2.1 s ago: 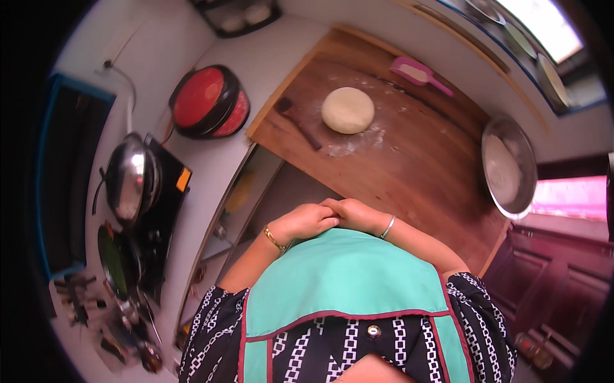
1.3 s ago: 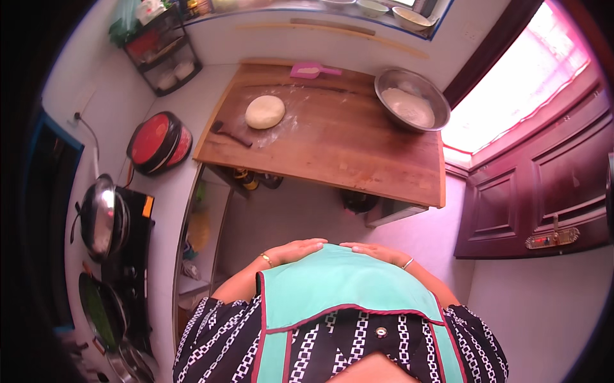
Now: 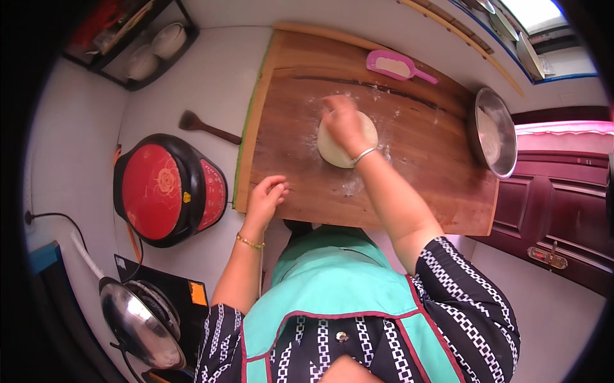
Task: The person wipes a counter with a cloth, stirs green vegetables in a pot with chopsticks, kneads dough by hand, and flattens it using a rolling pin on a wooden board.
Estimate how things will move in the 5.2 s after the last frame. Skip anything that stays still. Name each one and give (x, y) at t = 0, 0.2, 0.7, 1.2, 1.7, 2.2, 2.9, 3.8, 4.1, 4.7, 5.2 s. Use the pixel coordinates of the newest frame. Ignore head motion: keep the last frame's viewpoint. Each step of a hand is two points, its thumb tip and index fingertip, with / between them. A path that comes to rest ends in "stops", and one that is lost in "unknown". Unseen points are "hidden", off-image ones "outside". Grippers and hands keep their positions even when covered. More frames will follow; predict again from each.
ball of white dough: (345, 141) (345, 140) (352, 150) (346, 179) (352, 154) (359, 151) (362, 117) (350, 96) (351, 159) (364, 194) (353, 157)
left hand: (282, 185)/(285, 179) (319, 159)/(316, 159) (326, 121)/(333, 128) (343, 152)/(341, 150) (348, 128)/(348, 122) (364, 133)/(363, 126) (360, 92)/(356, 95) (339, 77)/(335, 81) (339, 150)/(331, 145) (366, 172)/(368, 157) (353, 128)/(350, 122)
right hand: (323, 113)/(324, 103) (346, 123)/(348, 109) (357, 195)/(352, 188) (349, 162)/(346, 160) (353, 131)/(353, 126) (365, 134)/(363, 132) (372, 84)/(370, 88) (352, 75)/(352, 79) (369, 118)/(369, 109) (374, 176)/(377, 162) (358, 119)/(354, 116)

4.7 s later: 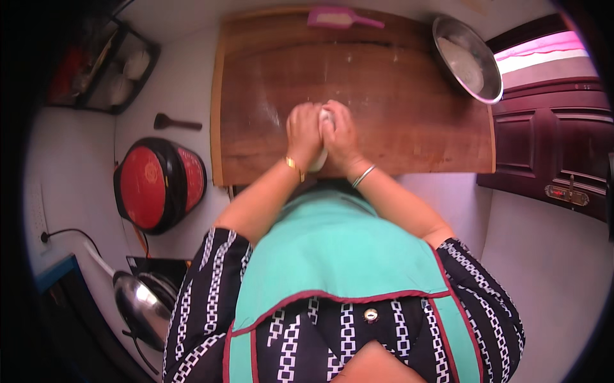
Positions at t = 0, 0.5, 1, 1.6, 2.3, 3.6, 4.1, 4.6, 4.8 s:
ball of white dough: (321, 142) (309, 115) (320, 122) (316, 85) (273, 142) (261, 98) (264, 87) (259, 78) (262, 75)
left hand: (323, 122)/(321, 107) (307, 87)/(303, 82) (319, 103)/(318, 94) (317, 56)/(317, 56) (279, 146)/(269, 129) (243, 86)/(245, 84) (261, 87)/(255, 77) (240, 63)/(242, 64) (239, 64)/(243, 72)
right hand: (327, 122)/(327, 108) (307, 77)/(304, 75) (325, 105)/(323, 96) (328, 54)/(326, 58) (279, 151)/(274, 135) (251, 81)/(247, 77) (265, 84)/(261, 75) (251, 60)/(251, 60) (247, 56)/(252, 62)

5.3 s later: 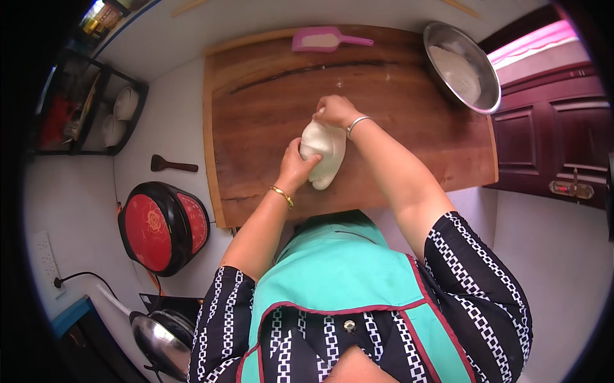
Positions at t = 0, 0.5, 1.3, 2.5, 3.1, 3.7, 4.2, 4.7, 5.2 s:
ball of white dough: (323, 150) (328, 171) (304, 130) (309, 147) (304, 158) (304, 156) (310, 156) (301, 158) (304, 159)
left hand: (316, 155)/(303, 140) (331, 166)/(330, 154) (294, 98)/(294, 101) (317, 124)/(315, 125) (324, 148)/(319, 141) (286, 167)/(267, 154) (309, 159)/(293, 142) (281, 146)/(274, 139) (310, 174)/(301, 136)
right hand: (319, 113)/(319, 111) (334, 167)/(331, 152) (296, 93)/(294, 96) (329, 90)/(328, 87) (316, 54)/(313, 52) (310, 126)/(310, 122) (304, 153)/(303, 135) (277, 141)/(277, 131) (304, 159)/(305, 140)

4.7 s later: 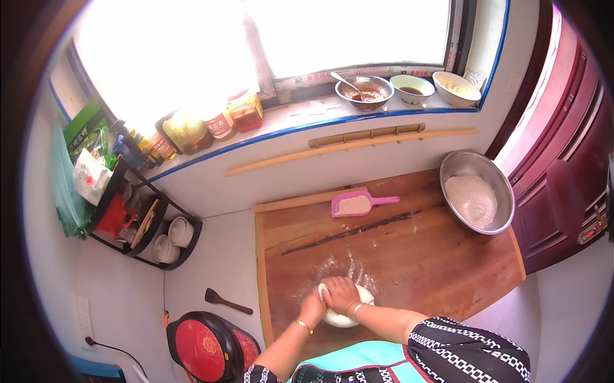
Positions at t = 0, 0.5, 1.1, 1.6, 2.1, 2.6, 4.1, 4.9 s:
ball of white dough: (345, 304) (349, 309) (346, 274) (348, 267) (343, 312) (351, 319) (353, 302) (356, 276)
left hand: (328, 295)/(322, 288) (354, 320)/(346, 291) (341, 273)/(331, 250) (334, 268)/(322, 250) (336, 305)/(328, 295) (343, 328)/(329, 307) (344, 316)/(331, 290) (339, 278)/(331, 261)
right hand: (324, 292)/(324, 283) (349, 309)/(349, 294) (334, 248)/(334, 251) (333, 253)/(333, 249) (324, 294)/(326, 291) (339, 321)/(335, 310) (340, 309)/(339, 296) (337, 274)/(335, 262)

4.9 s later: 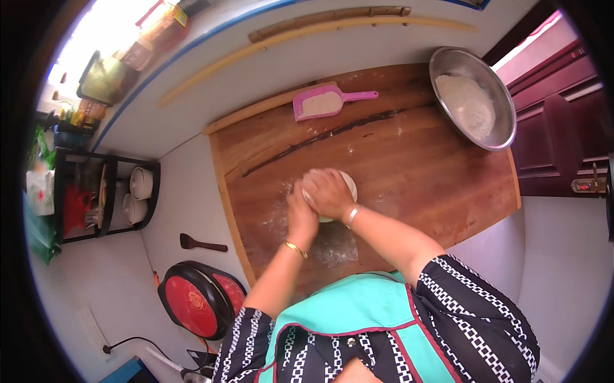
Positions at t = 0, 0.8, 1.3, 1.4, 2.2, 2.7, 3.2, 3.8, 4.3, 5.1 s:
ball of white dough: (330, 195) (302, 248) (287, 233) (284, 226) (294, 220) (283, 205) (287, 206) (336, 233) (331, 237) (355, 227)
left hand: (311, 199)/(299, 180) (291, 247)/(277, 229) (269, 223)/(263, 215) (269, 217)/(262, 206) (285, 218)/(272, 196) (266, 195)/(259, 183) (268, 198)/(260, 192) (326, 222)/(320, 209) (321, 223)/(315, 210) (351, 231)/(344, 215)
right hand: (307, 196)/(303, 183) (279, 234)/(285, 227) (259, 217)/(263, 211) (257, 204)/(262, 204) (277, 207)/(279, 199) (256, 180)/(260, 179) (258, 197)/(261, 190) (318, 205)/(322, 205) (315, 212)/(318, 206) (425, 148)/(413, 148)

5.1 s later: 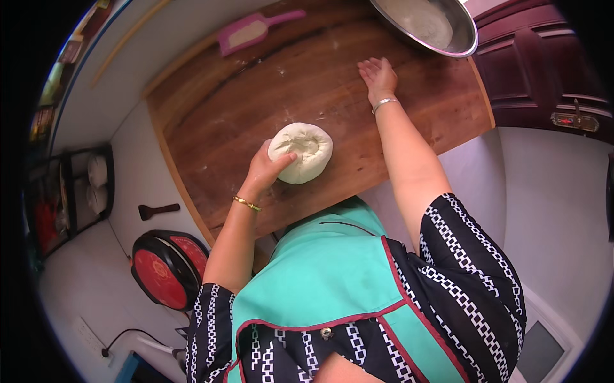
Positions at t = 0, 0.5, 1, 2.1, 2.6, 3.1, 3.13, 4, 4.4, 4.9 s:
ball of white dough: (301, 152) (275, 161) (240, 170) (223, 183) (262, 149) (256, 150) (258, 149) (259, 142) (267, 147) (259, 145)
left hand: (296, 155)/(288, 142) (237, 141)/(267, 140) (223, 157)/(232, 149) (197, 175)/(217, 155) (232, 157)/(233, 154) (279, 121)/(263, 100) (279, 121)/(264, 100) (239, 112)/(221, 101) (254, 123)/(233, 109) (275, 150)/(260, 125)
right hand: (371, 60)/(358, 63) (288, 115)/(281, 120) (261, 31)/(261, 32) (274, 128)/(271, 121) (275, 131)/(260, 115) (238, 148)/(223, 128) (239, 151)/(223, 130) (258, 96)/(256, 79) (264, 131)/(259, 105) (272, 153)/(260, 129)

